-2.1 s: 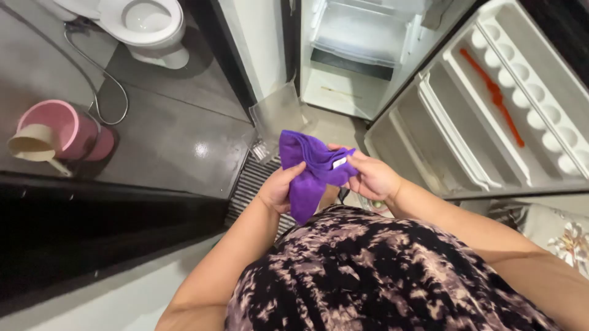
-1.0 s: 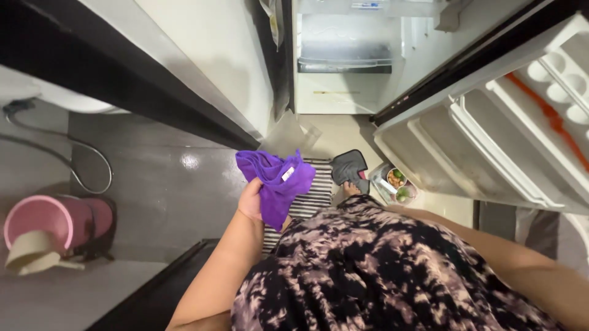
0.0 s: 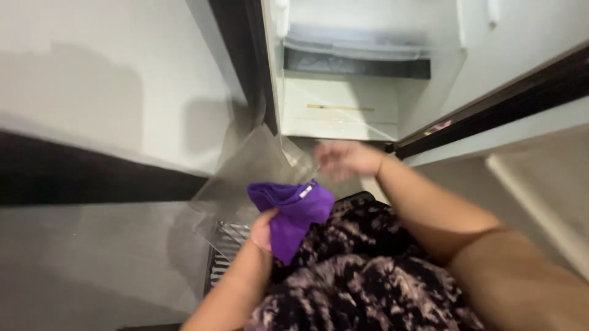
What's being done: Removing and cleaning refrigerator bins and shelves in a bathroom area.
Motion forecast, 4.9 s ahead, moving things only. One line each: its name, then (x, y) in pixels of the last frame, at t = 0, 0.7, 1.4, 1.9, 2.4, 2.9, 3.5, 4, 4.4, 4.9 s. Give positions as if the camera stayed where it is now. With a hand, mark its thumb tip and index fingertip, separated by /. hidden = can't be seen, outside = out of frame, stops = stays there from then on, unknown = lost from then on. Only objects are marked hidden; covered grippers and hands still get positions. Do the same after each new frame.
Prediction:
purple cloth: (291, 213) (279, 221) (302, 237) (312, 246) (321, 251) (319, 253) (320, 251) (331, 250) (335, 254) (333, 255)
frosted clear plastic shelf: (364, 32) (359, 35) (371, 70) (373, 88) (377, 105) (378, 108) (380, 114) (381, 122) (379, 127) (381, 134)
left hand: (277, 208)/(300, 197) (266, 218)/(277, 201) (291, 234)/(304, 218) (300, 243)/(311, 229) (310, 248)/(322, 237) (307, 248)/(319, 236) (310, 247)/(323, 232) (320, 247)/(333, 235) (326, 251)/(339, 240) (324, 252)/(336, 240)
right hand: (328, 167)/(316, 158) (379, 39)/(375, 33) (385, 78)/(380, 81) (383, 103)/(386, 91) (392, 115)/(390, 104) (392, 123)/(394, 109) (390, 130)/(393, 116) (394, 141)/(397, 126) (397, 144)/(399, 128) (402, 154)/(404, 138)

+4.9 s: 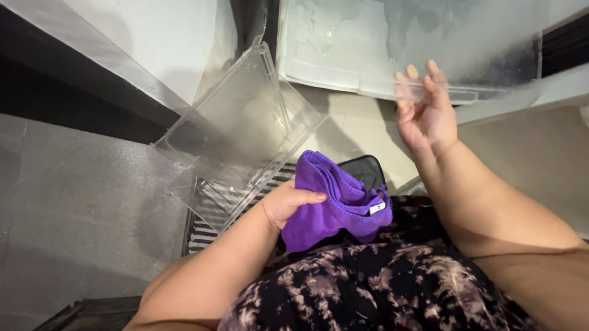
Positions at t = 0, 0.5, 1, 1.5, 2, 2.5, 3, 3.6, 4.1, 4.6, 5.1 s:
purple cloth: (334, 203) (332, 211) (326, 233) (324, 230) (321, 229) (317, 224) (302, 214) (252, 193) (242, 169) (234, 192) (244, 198)
frosted clear plastic shelf: (410, 46) (410, 65) (384, 89) (377, 98) (370, 124) (363, 115) (303, 115) (232, 120) (238, 116) (213, 132) (211, 144)
left hand: (324, 198)/(339, 185) (325, 208)/(339, 197) (326, 227)/(336, 221) (318, 226)/(330, 215) (318, 227)/(329, 216) (311, 224)/(332, 212) (296, 213)/(300, 193) (246, 197)/(248, 182) (230, 178)/(226, 163) (218, 192)/(214, 183) (226, 192)/(223, 185)
right hand: (430, 80)/(432, 62) (425, 111)/(429, 93) (408, 135)/(409, 119) (401, 148)/(403, 132) (391, 174)/(391, 159) (369, 158)/(376, 144) (296, 153)/(308, 141) (239, 137)/(262, 135) (264, 105)/(272, 99) (271, 70)/(264, 36) (247, 115)/(235, 105)

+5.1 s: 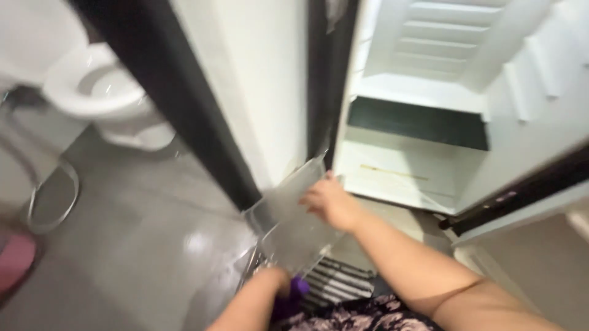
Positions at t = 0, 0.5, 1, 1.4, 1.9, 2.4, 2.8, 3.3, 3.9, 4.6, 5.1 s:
purple cloth: (292, 295) (300, 278) (307, 263) (331, 196) (366, 171) (354, 183) (367, 271) (367, 280) stops
frosted clear plastic shelf: (293, 216) (286, 225) (282, 221) (272, 217) stops
dark tinted glass shelf: (418, 123) (418, 123) (418, 123) (418, 123) (418, 123) (418, 123) (418, 123) (418, 123) (416, 122) (415, 126) (415, 136)
right hand: (311, 212)/(304, 203) (296, 230)/(285, 226) (305, 231)/(288, 218) (380, 156)/(380, 133) (396, 163)/(389, 143) (366, 185)/(368, 165) (377, 254)/(375, 236) (407, 171)/(401, 172) (425, 139)/(415, 138) (427, 146)/(421, 145) (427, 157)/(422, 154)

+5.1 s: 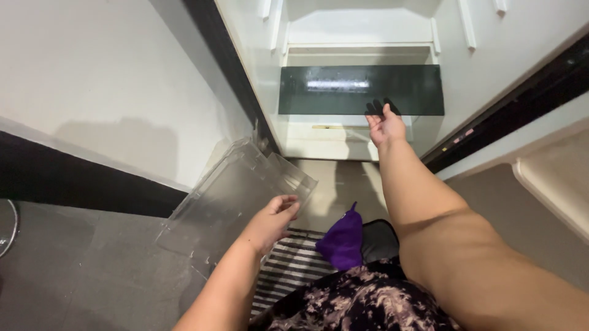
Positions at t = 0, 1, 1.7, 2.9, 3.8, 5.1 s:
dark tinted glass shelf: (361, 90) (378, 101) (340, 112) (249, 193) (246, 205) (234, 197)
left hand: (297, 205)/(296, 198) (309, 205)/(312, 196) (267, 182)/(262, 165) (258, 213)/(253, 208) (258, 230)/(254, 224) (260, 224)/(241, 226)
right hand: (389, 103)/(383, 101) (401, 110)/(401, 102) (379, 113)/(371, 102) (289, 182)/(288, 180) (274, 194)/(270, 187) (264, 188)/(262, 169)

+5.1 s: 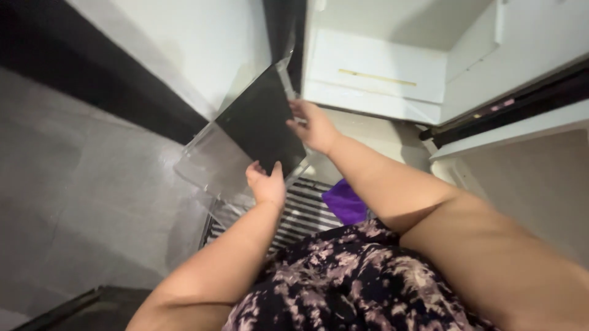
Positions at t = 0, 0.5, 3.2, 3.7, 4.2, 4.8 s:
dark tinted glass shelf: (262, 124) (272, 120) (310, 159) stops
left hand: (278, 161)/(257, 161) (300, 148)/(282, 127) (360, 19)/outside outside outside outside

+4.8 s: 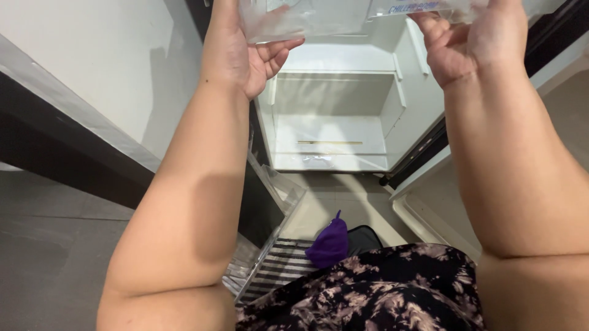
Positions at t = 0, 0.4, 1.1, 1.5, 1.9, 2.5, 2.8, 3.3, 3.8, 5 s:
clear chiller bin with blue label: (377, 16) (385, 32) (375, 64) (351, 97) (338, 129) (302, 170) (270, 197) (212, 240) (182, 282) outside
left hand: outside (242, 21)/(268, 25) (252, 83)/(261, 76) (253, 157)/(246, 130) (267, 212)/(250, 178) (228, 259)/(230, 228) (188, 312)/(193, 270) outside outside outside
right hand: outside outside/(481, 0) (532, 53)/(488, 38) (504, 93)/(457, 89) (463, 129)/(431, 129) (408, 165)/(383, 170) (375, 184)/(349, 180) (312, 214)/(293, 206) (281, 240)/(261, 239) (237, 213)/(212, 209)

